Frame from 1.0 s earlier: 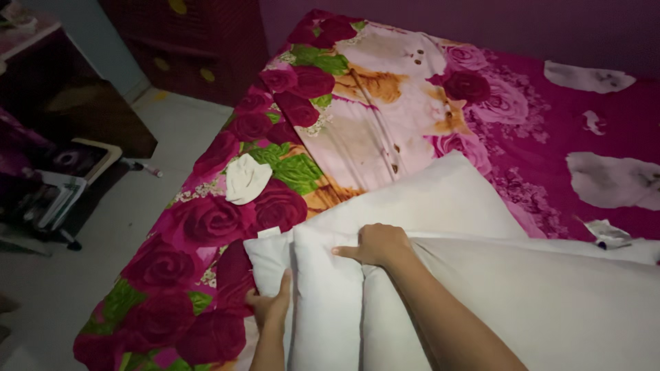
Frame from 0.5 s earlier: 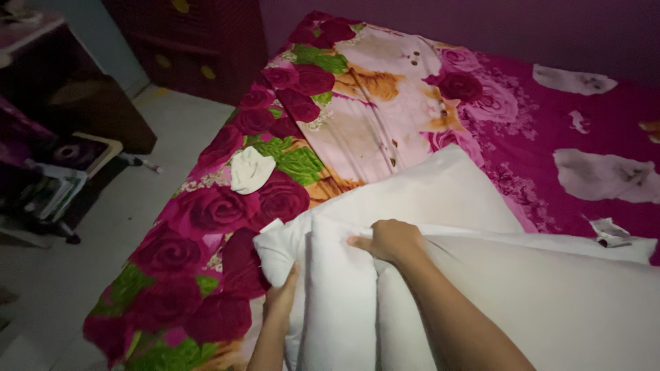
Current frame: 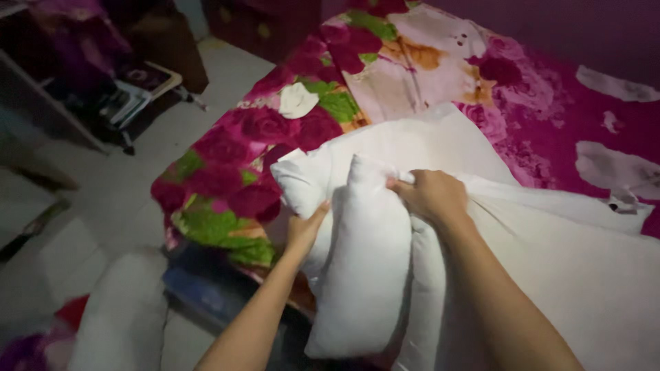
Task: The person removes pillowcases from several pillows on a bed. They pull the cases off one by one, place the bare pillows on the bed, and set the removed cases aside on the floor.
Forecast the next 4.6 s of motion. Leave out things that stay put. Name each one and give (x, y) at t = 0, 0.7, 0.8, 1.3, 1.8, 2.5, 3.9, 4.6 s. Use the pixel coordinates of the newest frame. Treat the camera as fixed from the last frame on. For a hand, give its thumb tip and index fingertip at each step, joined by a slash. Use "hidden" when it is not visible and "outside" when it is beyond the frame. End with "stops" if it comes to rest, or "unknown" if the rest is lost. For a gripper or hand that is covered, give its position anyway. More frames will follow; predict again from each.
bunch of white pillows: (433, 247) (303, 340) (246, 356) outside outside outside stops
pink cat and rose bedsheet: (485, 103) (485, 103) (485, 103) (485, 103) (485, 103) (485, 103) (485, 103) (496, 259)
left hand: (328, 203)/(320, 217) (163, 346)/(164, 338) outside/(101, 361) outside outside outside (266, 306)/(243, 271) (319, 327)/(324, 311)
right hand: (389, 185)/(414, 190) (208, 352)/(257, 330) outside/(193, 354) outside outside outside (248, 292)/(252, 282) (360, 321)/(376, 303)

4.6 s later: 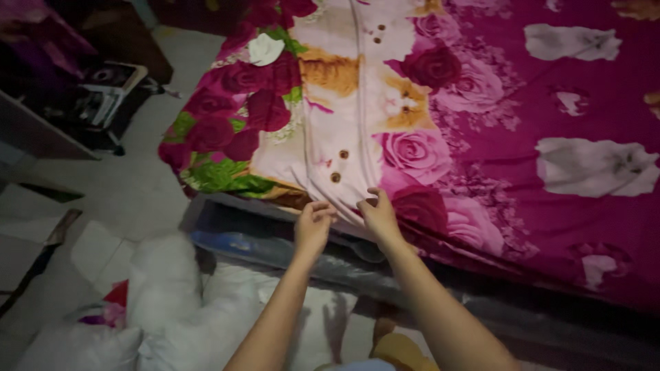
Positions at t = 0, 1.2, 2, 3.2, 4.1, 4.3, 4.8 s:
pink cat and rose bedsheet: (454, 118) (495, 95) (554, 104) outside outside outside outside
left hand: (327, 216)/(328, 204) (423, 201)/(415, 172) (471, 250)/(473, 236) outside outside outside outside
right hand: (359, 204)/(370, 191) (513, 203)/(535, 197) (538, 277)/(556, 269) outside outside outside outside

